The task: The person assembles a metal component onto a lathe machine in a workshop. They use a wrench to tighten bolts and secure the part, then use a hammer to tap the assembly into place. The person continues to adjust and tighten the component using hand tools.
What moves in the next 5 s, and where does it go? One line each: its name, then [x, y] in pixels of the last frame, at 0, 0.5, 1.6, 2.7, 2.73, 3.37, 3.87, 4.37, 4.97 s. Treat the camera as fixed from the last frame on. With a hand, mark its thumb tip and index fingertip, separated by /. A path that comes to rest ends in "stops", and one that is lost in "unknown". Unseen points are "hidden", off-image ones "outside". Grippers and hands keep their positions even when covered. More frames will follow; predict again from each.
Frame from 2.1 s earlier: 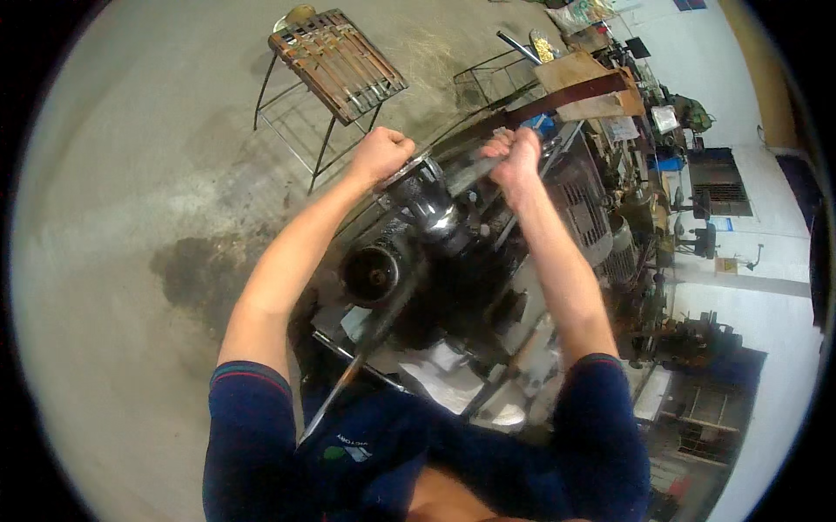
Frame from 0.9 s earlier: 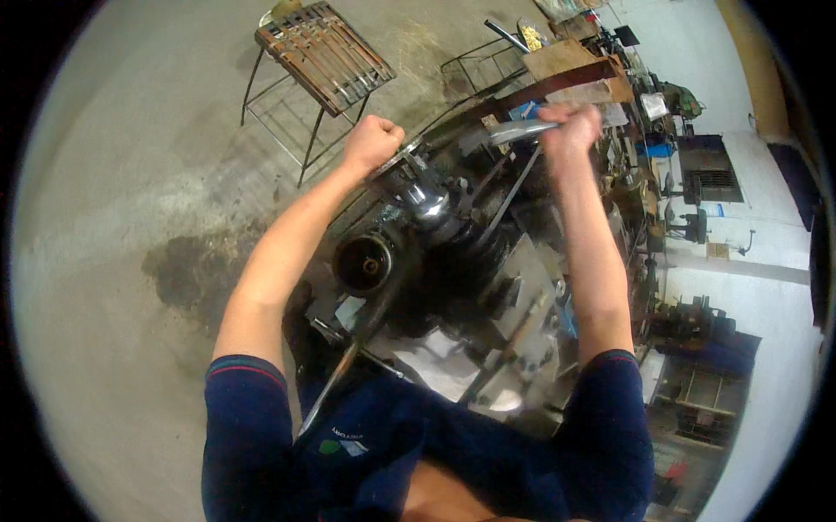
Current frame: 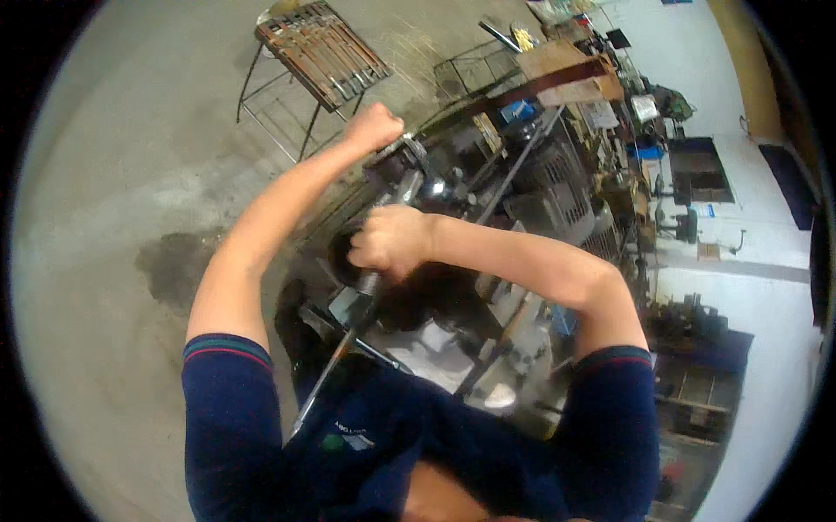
short steel bar tool: [388, 228] [382, 254] [474, 156] [493, 118] [493, 121] [617, 306] [521, 302] [541, 302] hidden
round spindle adjusting collar: [398, 157] [399, 159] [406, 162] [394, 157] [394, 157] [362, 146] [329, 130] [337, 132] [372, 143]
left hand: [398, 127]/[386, 134] [393, 125]/[386, 130] [395, 131]/[386, 132] [383, 126]/[368, 134] [386, 126]/[372, 134] [359, 117]/[366, 123] [321, 101]/[337, 109] [341, 101]/[357, 108] [370, 110]/[378, 113]
right hand: [385, 278]/[375, 260] [388, 267]/[377, 243] [452, 159]/[464, 158] [479, 93]/[485, 103] [477, 97]/[481, 106] [638, 300]/[634, 305] [527, 289]/[523, 290] [568, 312]/[565, 305] [516, 300]/[511, 297]

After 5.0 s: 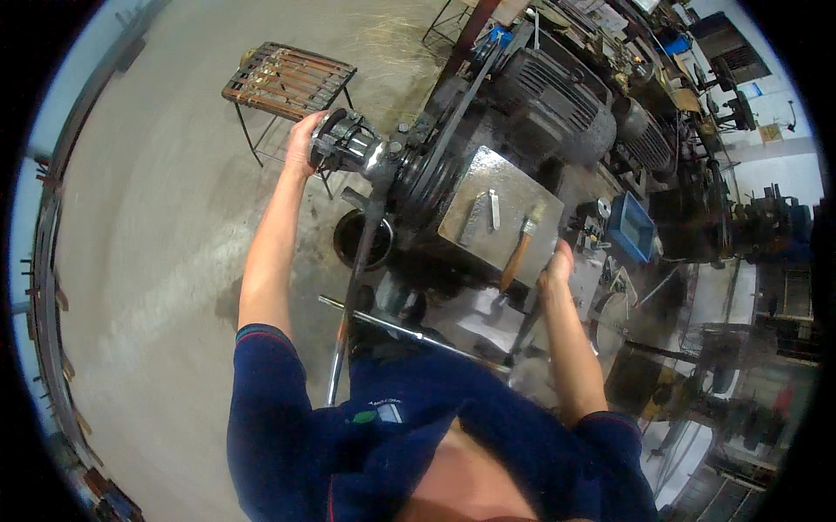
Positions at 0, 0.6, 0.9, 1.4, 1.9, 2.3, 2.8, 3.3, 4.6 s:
left hand: [316, 114]/[328, 113] [318, 118]/[327, 121] [322, 117]/[329, 121] [325, 116]/[331, 108] [328, 116]/[336, 118] [326, 114]/[335, 109] [330, 118]/[336, 124] [320, 108]/[337, 103] [333, 116]/[335, 127]

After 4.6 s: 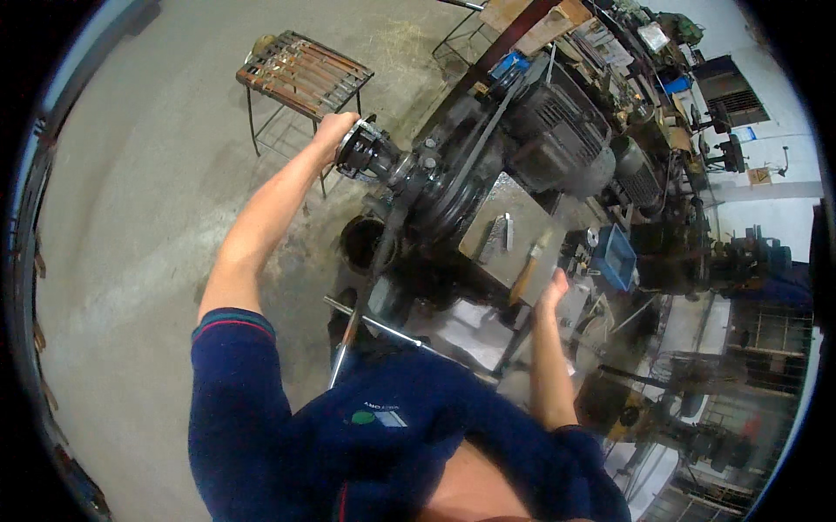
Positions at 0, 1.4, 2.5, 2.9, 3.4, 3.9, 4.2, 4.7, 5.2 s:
left hand: [357, 117]/[357, 128] [325, 153]/[341, 144] [237, 356]/[227, 350] [310, 379]/[300, 380] [285, 244]/[274, 232] [327, 145]/[352, 116] [328, 146]/[339, 130] [344, 132]/[354, 117] [335, 140]/[343, 130]
right hand: [551, 267]/[542, 264] [552, 272]/[546, 267] [559, 268]/[558, 269] [565, 266]/[562, 261] [587, 297]/[587, 271] [551, 260]/[546, 252] [550, 266]/[545, 260] stops

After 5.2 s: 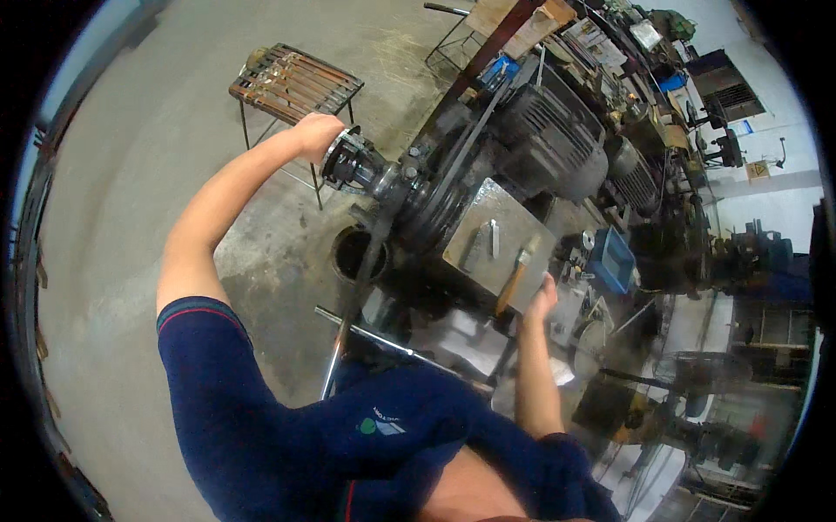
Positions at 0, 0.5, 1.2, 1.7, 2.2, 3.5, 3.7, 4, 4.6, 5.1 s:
long steel clamping lever: [342, 334] [342, 334] [342, 334] [342, 334] [336, 362] [318, 349] [336, 375] [347, 370] [275, 333] [257, 317]
small metal workpiece: hidden hidden hidden hidden [527, 443] [547, 289] [526, 274] [524, 271] [537, 285] [542, 282]
left hand: [325, 153]/[332, 143] [330, 145]/[342, 130] [310, 134]/[316, 123] [224, 209]/[224, 193] [271, 344]/[274, 340] [262, 387]/[258, 380] [289, 408]/[286, 401] [302, 409]/[300, 403] [229, 368]/[227, 364] [210, 354]/[208, 351]
right hand: [545, 276]/[539, 270] [543, 270]/[537, 267] [527, 260]/[523, 258] [531, 424]/[539, 421] [518, 442]/[520, 442] [544, 300]/[544, 294] [526, 289]/[523, 280] [521, 282]/[519, 277] [552, 275]/[545, 277] [556, 277]/[550, 282]

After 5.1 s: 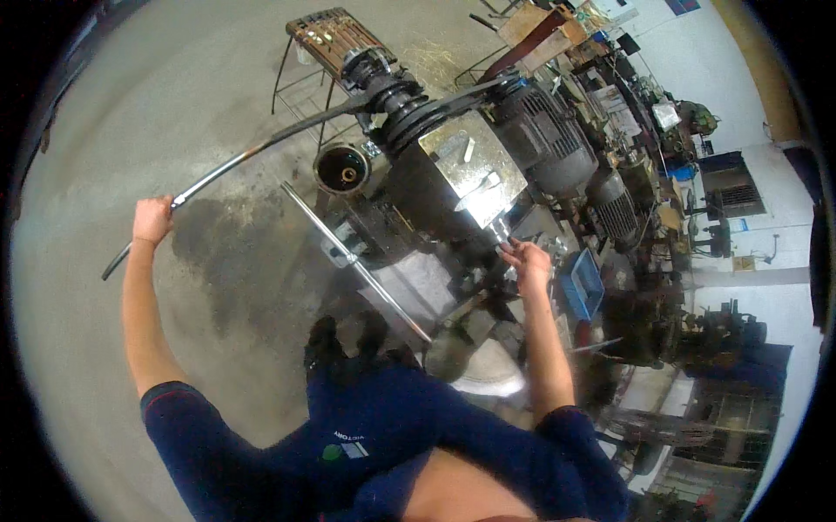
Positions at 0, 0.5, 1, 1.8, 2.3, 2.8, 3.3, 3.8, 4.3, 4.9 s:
long steel clamping lever: [229, 166] [236, 170] [284, 187] [280, 218] stops
straight chrome lever with disc hub: [357, 265] [357, 265] [357, 265] [357, 265] [357, 265] [357, 265] [357, 265] [357, 265] [357, 265] [337, 270]
left hand: [164, 213]/[164, 208] [177, 219]/[177, 215] [232, 223]/[235, 210] [425, 237]/[411, 233] [394, 212]/[384, 209] [389, 210]/[388, 214] [394, 208]/[389, 215] [389, 205]/[382, 212] [360, 221]/[358, 220] [344, 254]/[336, 250]
right hand: [522, 245]/[515, 248] [496, 253]/[496, 246] [497, 325]/[496, 308] [498, 386]/[500, 372] [489, 382]/[492, 368] [487, 388]/[490, 375] [482, 394]/[484, 382] [489, 413]/[495, 403] [564, 389]/[570, 379] [564, 357]/[570, 347]

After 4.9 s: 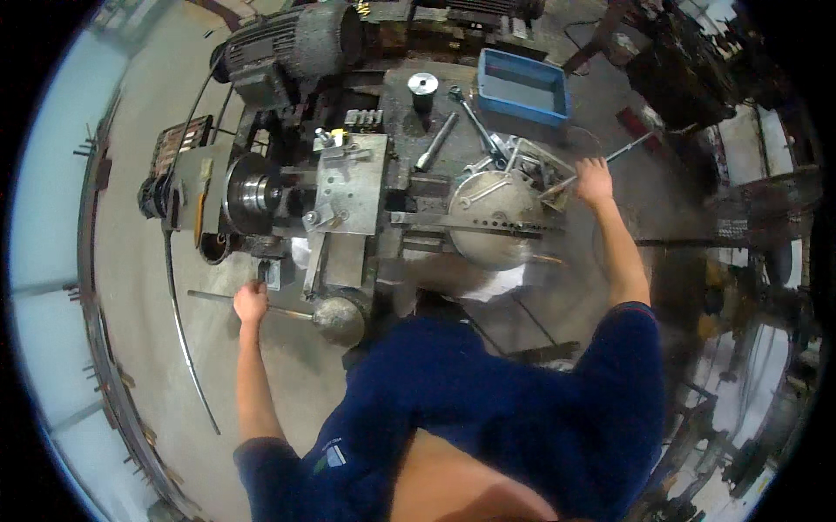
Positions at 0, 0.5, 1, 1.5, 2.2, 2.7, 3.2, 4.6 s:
steel feed lever with round hub: [601, 162] [600, 228] [596, 288] [573, 306] hidden hidden [544, 287] [544, 287]
left hand: [263, 284]/[261, 284] [261, 278]/[257, 277] [259, 274]/[257, 271] [292, 245]/[287, 229] [310, 227]/[309, 206] [321, 218]/[320, 193] [313, 205]/[307, 194] [315, 203]/[309, 193]
right hand: [581, 186]/[581, 168] [585, 231]/[590, 224] [580, 283]/[587, 275] [569, 286]/[576, 271] [355, 240]/[336, 228] [352, 242]/[333, 227] [335, 253]/[323, 235] [332, 252]/[315, 239]

